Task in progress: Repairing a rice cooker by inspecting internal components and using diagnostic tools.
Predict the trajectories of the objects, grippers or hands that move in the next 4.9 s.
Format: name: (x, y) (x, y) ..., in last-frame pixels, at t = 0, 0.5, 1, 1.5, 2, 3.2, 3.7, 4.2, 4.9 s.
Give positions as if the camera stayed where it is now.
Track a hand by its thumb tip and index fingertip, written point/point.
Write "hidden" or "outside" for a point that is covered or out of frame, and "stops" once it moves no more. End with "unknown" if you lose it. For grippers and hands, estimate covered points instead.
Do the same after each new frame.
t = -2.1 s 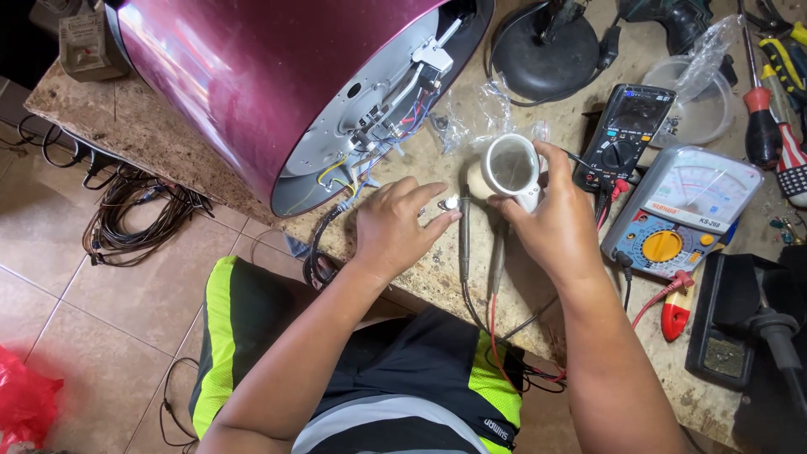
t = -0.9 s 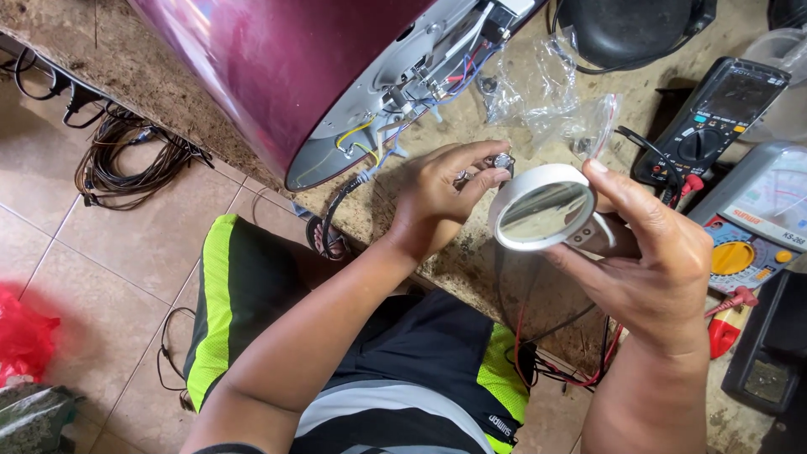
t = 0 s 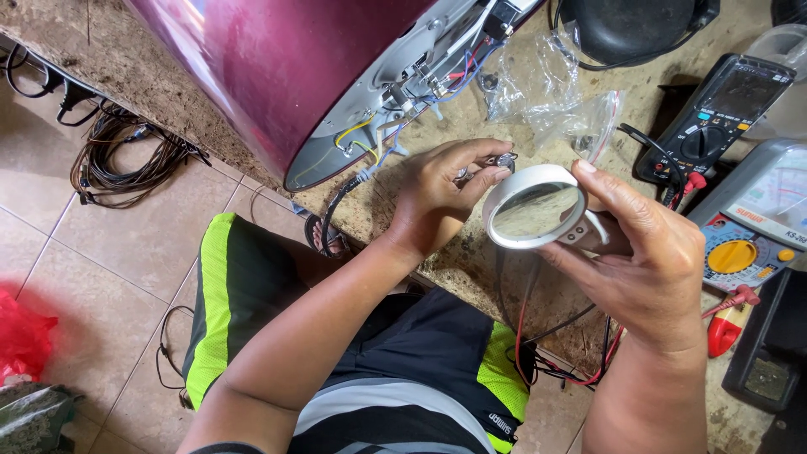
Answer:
white magnifying glass: (537, 208) (536, 207) (535, 208) (536, 207) (542, 203) (670, 117) (651, 133) (658, 138) (583, 137)
small round metal thermostat: (504, 160) (504, 158) (504, 157) (503, 157) (459, 159) (479, 141) stops
small zip bag with a metal part: (585, 126) (585, 126) (585, 126) (585, 126) (585, 126) (597, 134) (559, 158) (555, 172) (524, 186)
left hand: (502, 170)/(509, 149) (503, 169)/(507, 148) (502, 169)/(505, 147) (500, 166)/(505, 146) (488, 148)/(481, 136) (490, 167)/(498, 164) (532, 193)/(514, 147) (528, 196)/(512, 169) (530, 198)/(529, 162)
right hand: (534, 234)/(587, 171) (533, 232)/(587, 171) (533, 234)/(584, 173) (534, 235)/(585, 173) (541, 229)/(597, 167) (608, 142)/(646, 118) (540, 176)/(561, 152) (548, 160)/(591, 160) (535, 178)/(563, 157)

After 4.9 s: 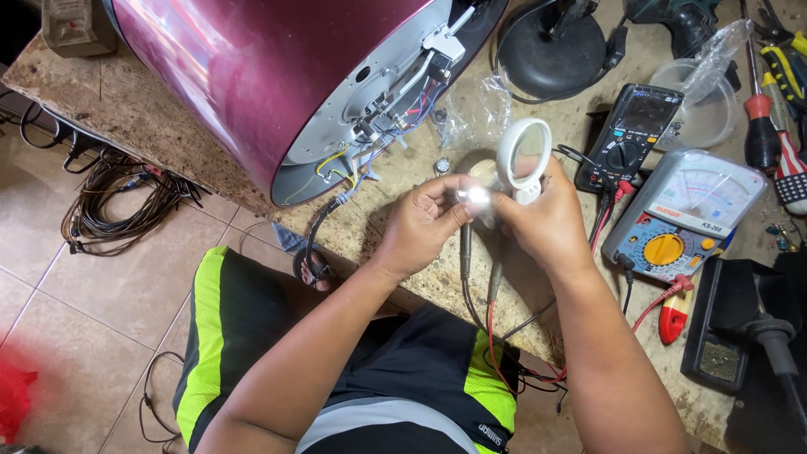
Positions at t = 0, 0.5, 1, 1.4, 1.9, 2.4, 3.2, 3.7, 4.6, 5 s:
white magnifying glass: (525, 156) (478, 221) (498, 228) (496, 229) (494, 230) (494, 230) (496, 228) (496, 228) (599, 135) (606, 134)
small zip bag with a metal part: (478, 199) (472, 176) (478, 179) (479, 178) (482, 177) (484, 176) (484, 175) (484, 175) (512, 175) (512, 175)
crinkled clear plastic bag: (474, 115) (474, 115) (474, 115) (474, 115) (474, 115) (474, 115) (474, 115) (474, 115) (477, 113) (492, 134)
small round metal thermostat: (439, 116) (439, 116) (439, 116) (439, 116) (439, 116) (439, 116) (439, 116) (439, 116) (462, 125) (472, 130)
left hand: (482, 208)/(480, 178) (465, 195)/(465, 175) (472, 198)/(469, 178) (472, 197)/(471, 178) (471, 199)/(472, 178) (471, 199)/(473, 180) (468, 197)/(472, 180) (469, 198)/(473, 180) (453, 156)/(451, 130) (473, 156)/(467, 155)
right hand: (489, 193)/(512, 175) (484, 244)/(487, 179) (501, 244)/(508, 188) (496, 245)/(506, 190) (493, 246)/(504, 191) (495, 244)/(503, 190) (495, 243)/(507, 189) (503, 241)/(507, 188) (555, 156)/(589, 137) (571, 148)/(595, 136)

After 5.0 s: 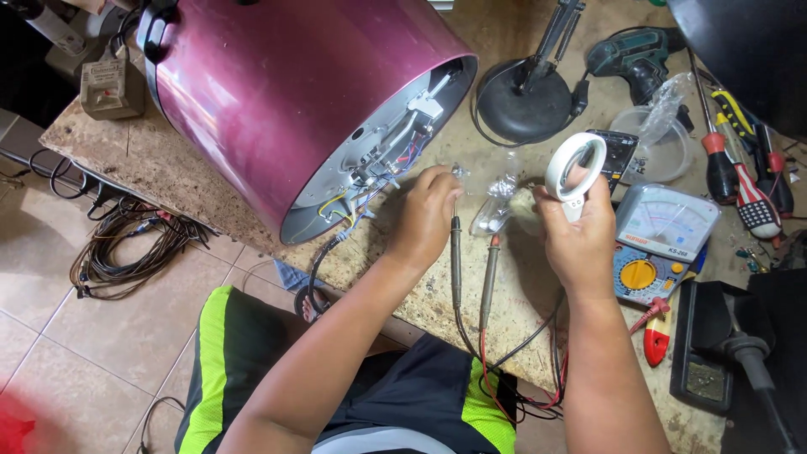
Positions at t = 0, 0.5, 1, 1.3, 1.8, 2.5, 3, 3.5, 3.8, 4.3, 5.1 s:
white magnifying glass: (575, 170) (616, 178) (557, 210) (561, 205) (579, 195) (514, 237) (485, 238) (482, 242) (480, 242) (478, 242) (530, 196)
crinkled clear plastic bag: (477, 173) (506, 210) (494, 232) (496, 232) (502, 225) (494, 216) (465, 201) (463, 200) (463, 200) (461, 201) (463, 215)
small round metal thermostat: (458, 170) (474, 193) (470, 202) (481, 205) (508, 209) (477, 209) (457, 210) (452, 210) (451, 211) (450, 211) (456, 216)
left hand: (461, 192)/(457, 192) (468, 193)/(454, 195) (474, 203)/(464, 188) (468, 200)/(463, 193) (466, 196)/(468, 193) (482, 214)/(486, 197) (456, 219)/(449, 183) (459, 224)/(453, 186) (456, 221)/(451, 185) (457, 228)/(452, 190) (463, 227)/(454, 188)
right hand: (546, 183)/(566, 173) (556, 216)/(575, 178) (502, 243)/(530, 216) (501, 239)/(519, 200) (520, 213)/(560, 184) (495, 232)/(533, 226) (475, 256)/(497, 199) (476, 260)/(495, 202) (474, 259)/(493, 202) (475, 260)/(492, 203) (490, 218)/(524, 182)

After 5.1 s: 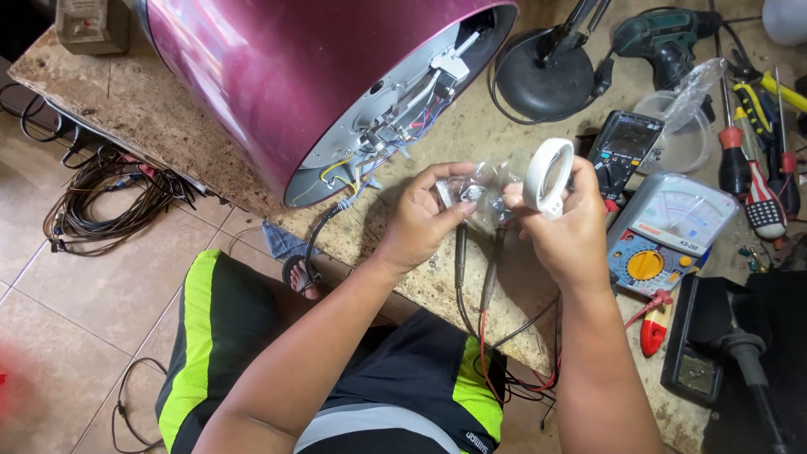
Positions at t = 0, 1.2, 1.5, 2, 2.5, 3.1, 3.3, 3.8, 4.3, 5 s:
white magnifying glass: (549, 178) (532, 183) (530, 183) (603, 165) (594, 164) (645, 162) (684, 163) (692, 165) (547, 177) (552, 169)
small round metal thermostat: hidden hidden hidden hidden (507, 202) (507, 202) (507, 202) (507, 202) (460, 169) (454, 185)
crinkled clear plastic bag: (477, 193) (470, 215) (472, 219) (478, 198) (464, 186) (522, 135) (536, 123) (506, 106) (532, 100) (532, 100)
small round metal thermostat: (472, 193) (483, 198) (486, 195) (542, 184) (547, 181) hidden hidden hidden hidden (489, 193)
left hand: (475, 205)/(469, 163) (488, 209)/(473, 192) (487, 206)/(480, 193) (464, 194)/(434, 141) (436, 180)/(423, 146) (519, 111)/(498, 81) (513, 103)/(520, 57) (573, 137)/(577, 124) (467, 178)/(473, 155) (455, 202)/(458, 178)
right hand: (504, 198)/(543, 162) (485, 209)/(516, 170) (488, 207)/(518, 168) (549, 186)/(582, 154) (553, 175)/(597, 153) (598, 172)/(646, 154) (630, 168)/(685, 158) (640, 164)/(699, 156) (520, 198)/(546, 182) (529, 201)/(576, 148)

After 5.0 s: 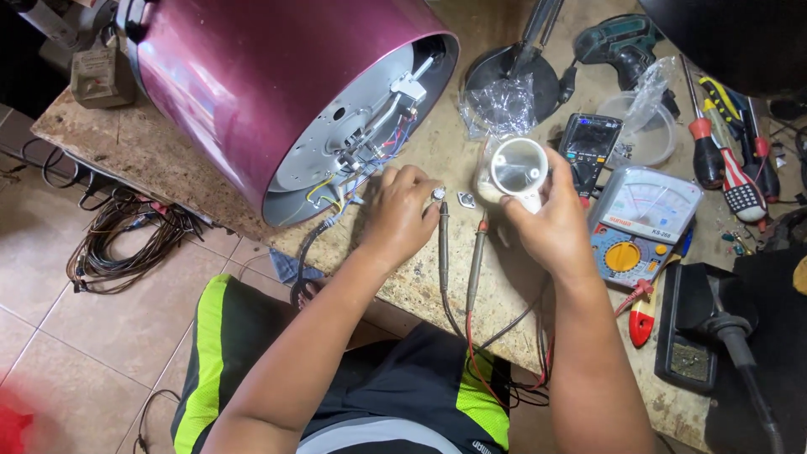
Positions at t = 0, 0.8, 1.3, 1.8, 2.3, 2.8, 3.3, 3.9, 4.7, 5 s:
white magnifying glass: (520, 170) (493, 178) (452, 208) (452, 208) (451, 208) (451, 209) (518, 182) (554, 224) (541, 239) (541, 239)
small round metal thermostat: (438, 194) (429, 192) hidden hidden hidden hidden (448, 170) (439, 169) (434, 189) (435, 193)
red-tipped multimeter probe: (477, 264) (477, 264) (477, 264) (477, 264) (477, 264) (477, 264) (477, 264) (477, 264) (451, 251) (453, 253)
left hand: (436, 210)/(437, 187) (428, 204)/(431, 184) (427, 202)/(433, 176) (423, 197)/(431, 176) (422, 195)/(432, 175) (421, 194)/(432, 176) (434, 184)/(441, 165) (426, 182)/(428, 165) (426, 196)/(416, 166) (432, 200)/(423, 176)
right hand: (501, 201)/(541, 149) (482, 207)/(518, 151) (461, 230)/(475, 170) (460, 230)/(475, 171) (459, 230)/(476, 171) (458, 231)/(475, 172) (494, 209)/(518, 150) (513, 233)/(540, 193) (437, 275)/(468, 234) (438, 272)/(458, 250)

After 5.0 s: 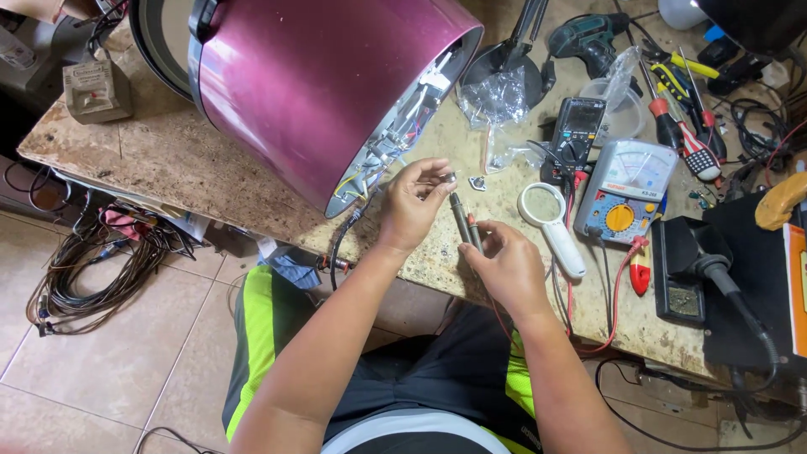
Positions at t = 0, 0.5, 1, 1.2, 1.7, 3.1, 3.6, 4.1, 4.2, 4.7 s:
small round metal thermostat: (450, 178) (460, 187) (464, 186) (464, 185) (463, 186) (462, 196) (467, 193) stops
black multimeter probe: (462, 221) (474, 212) (488, 241) stops
left hand: (455, 182)/(445, 161) (465, 191)/(456, 175) (468, 192)/(457, 173) (460, 182)/(459, 173) (452, 176)/(452, 166) (455, 185)/(447, 175) (452, 186)/(448, 173) (461, 190)/(453, 170) (463, 190)/(454, 169) (458, 183)/(452, 169)
right hand: (462, 250)/(477, 228) (476, 230)/(484, 213) (468, 194)/(469, 177) (465, 192)/(468, 176) (465, 193)/(469, 179) (459, 209)/(464, 184) (462, 204)/(474, 183) stops

